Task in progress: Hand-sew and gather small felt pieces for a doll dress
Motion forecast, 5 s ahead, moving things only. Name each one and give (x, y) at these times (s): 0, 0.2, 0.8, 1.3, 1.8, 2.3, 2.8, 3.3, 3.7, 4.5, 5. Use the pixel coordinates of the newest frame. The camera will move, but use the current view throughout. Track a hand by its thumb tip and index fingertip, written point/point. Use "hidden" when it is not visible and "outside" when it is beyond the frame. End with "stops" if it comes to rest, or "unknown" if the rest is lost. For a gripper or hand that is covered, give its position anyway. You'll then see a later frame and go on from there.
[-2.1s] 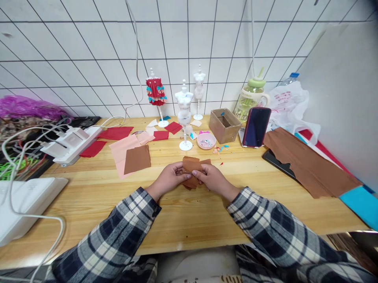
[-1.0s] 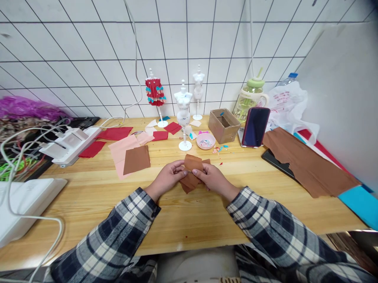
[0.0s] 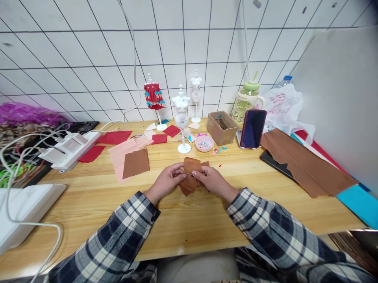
small brown felt piece: (191, 175) (191, 176) (190, 177) (168, 172) (156, 171) stops
small brown felt piece: (205, 164) (205, 164) (205, 164) (205, 164) (203, 172) (192, 169) (192, 175) (195, 174) (183, 170) (186, 169) (186, 169)
black thread snips: hidden hidden hidden (187, 181) (210, 164) (204, 168) (203, 169) (209, 165) (202, 163) (197, 173) (197, 172)
left hand: (190, 176)/(191, 165) (191, 177)/(192, 166) (191, 178)/(193, 167) (168, 158)/(167, 149) (187, 178)/(190, 177) (192, 173)/(191, 172) (189, 174)/(187, 175) (198, 178)/(198, 178) (187, 170)/(189, 164) (189, 172)/(190, 161) (189, 171)/(190, 160)
right hand: (191, 173)/(193, 177) (190, 174)/(191, 178) (191, 174)/(191, 177) (187, 181)/(189, 180) (207, 168)/(206, 162) (198, 169)/(199, 175) (195, 172)/(195, 174) (199, 167)/(200, 171) (203, 161)/(199, 169) (198, 169)/(200, 182) (197, 169)/(200, 181)

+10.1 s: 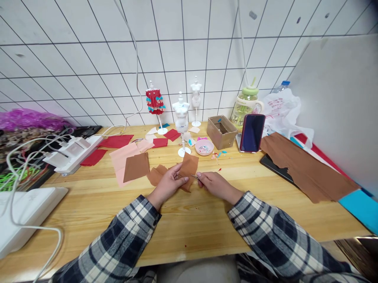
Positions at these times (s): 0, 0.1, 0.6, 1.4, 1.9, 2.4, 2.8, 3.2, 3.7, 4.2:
left hand: (192, 179)/(191, 162) (191, 178)/(191, 162) (193, 180)/(195, 165) (194, 181)/(195, 169) (195, 182)/(195, 171) (194, 182)/(194, 173) (195, 182)/(194, 174) (193, 179)/(194, 173) (192, 176)/(193, 167) (193, 177)/(196, 167)
right hand: (197, 172)/(201, 187) (197, 173)/(201, 187) (195, 176)/(201, 187) (194, 176)/(200, 187) (194, 178)/(201, 188) (195, 177)/(200, 188) (193, 179)/(199, 187) (194, 176)/(200, 186) (197, 177)/(199, 183) (195, 178)/(195, 178)

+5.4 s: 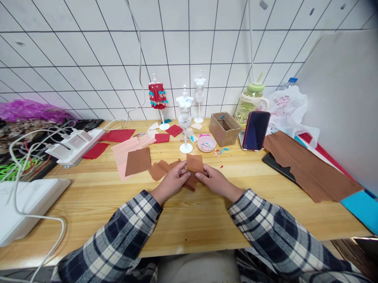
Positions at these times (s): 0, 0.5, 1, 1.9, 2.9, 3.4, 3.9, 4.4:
small brown felt piece: (194, 171) (194, 171) (193, 171) (178, 168) stops
black thread snips: hidden hidden hidden (203, 167) (196, 173) (199, 172) (199, 171) (208, 166)
pink fabric sheet: (122, 156) (122, 156) (122, 156) (122, 156) (122, 156) (123, 146) (154, 161) (205, 187)
left hand: (195, 174)/(197, 161) (196, 175)/(199, 166) (195, 176)/(198, 167) (173, 164)/(173, 152) (147, 159)/(144, 162) (144, 154)/(143, 149) unknown
right hand: (196, 175)/(194, 171) (195, 176)/(194, 171) (195, 176)/(194, 171) (205, 169)/(201, 160) (199, 176)/(190, 165) (197, 173)/(192, 169) (198, 174)/(192, 170) (204, 158)/(199, 170)

